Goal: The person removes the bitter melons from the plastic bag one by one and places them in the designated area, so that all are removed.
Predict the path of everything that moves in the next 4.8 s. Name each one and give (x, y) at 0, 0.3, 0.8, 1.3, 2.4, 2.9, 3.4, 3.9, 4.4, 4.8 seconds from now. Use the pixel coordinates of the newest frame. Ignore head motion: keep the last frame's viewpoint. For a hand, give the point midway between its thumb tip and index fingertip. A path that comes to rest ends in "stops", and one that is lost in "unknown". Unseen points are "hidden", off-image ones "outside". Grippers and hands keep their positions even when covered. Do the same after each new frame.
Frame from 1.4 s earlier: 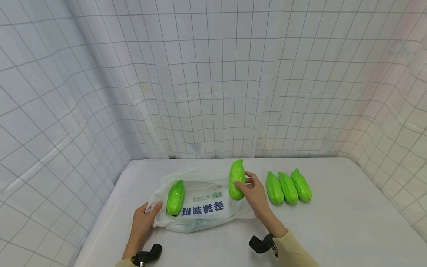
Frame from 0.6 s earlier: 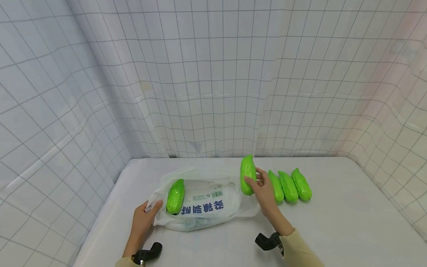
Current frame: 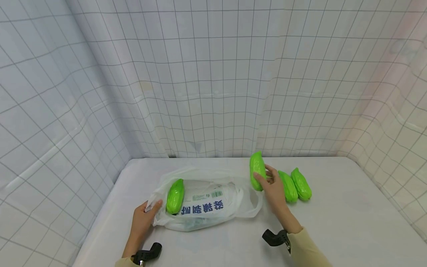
green bitter melon: (258, 171) (261, 170) (273, 169) (284, 168) (308, 168) (315, 172) (316, 175) (315, 178) stops
right hand: (253, 169) (256, 169) (268, 167) (279, 166) (304, 168) (313, 172) (314, 176) (312, 178) stops

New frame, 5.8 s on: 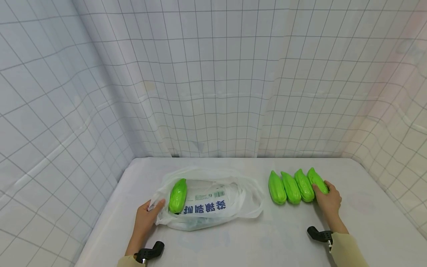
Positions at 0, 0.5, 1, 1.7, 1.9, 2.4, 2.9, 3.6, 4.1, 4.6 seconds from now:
right hand: (314, 183) (316, 183) (316, 183) (318, 183) (319, 183) (318, 177) (312, 172) (294, 166) (283, 166) (272, 165)

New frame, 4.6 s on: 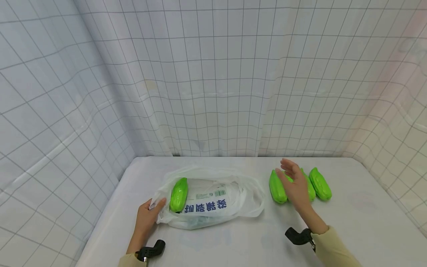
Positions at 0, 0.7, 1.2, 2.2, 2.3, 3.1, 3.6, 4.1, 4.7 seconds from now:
right hand: (273, 164) (252, 168) (238, 174) (209, 180) (207, 181) (193, 186) (186, 186) (181, 187) (177, 189)

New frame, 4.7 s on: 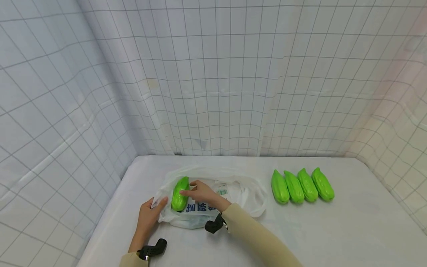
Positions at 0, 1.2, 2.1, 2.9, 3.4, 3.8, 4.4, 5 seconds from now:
green bitter melon: (180, 194) (180, 194) (180, 194) (185, 197) (186, 197) (187, 198) (190, 198) (193, 200)
right hand: (179, 188) (178, 189) (178, 188) (181, 192) (182, 193) (183, 193) (184, 194) (188, 193)

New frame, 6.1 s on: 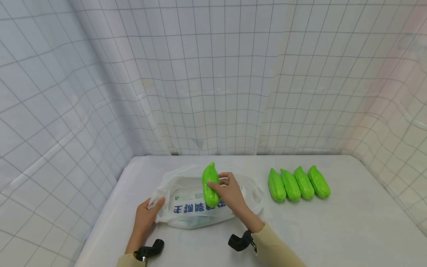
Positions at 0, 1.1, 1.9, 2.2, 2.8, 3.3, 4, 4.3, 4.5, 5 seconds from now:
green bitter melon: (211, 185) (246, 170) (275, 163) (284, 163) (301, 163) (315, 162) (329, 165) (331, 167) (332, 168) (332, 172)
right hand: (207, 179) (242, 165) (271, 158) (279, 158) (296, 158) (311, 159) (326, 163) (328, 165) (329, 168) (330, 171)

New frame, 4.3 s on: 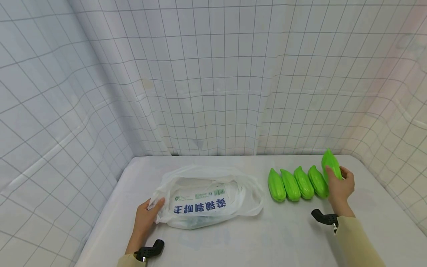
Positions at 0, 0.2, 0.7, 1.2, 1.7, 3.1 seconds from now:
green bitter melon: (331, 167) (332, 168) (332, 172) (332, 174) stops
right hand: (328, 165) (329, 167) (330, 171) (328, 173) stops

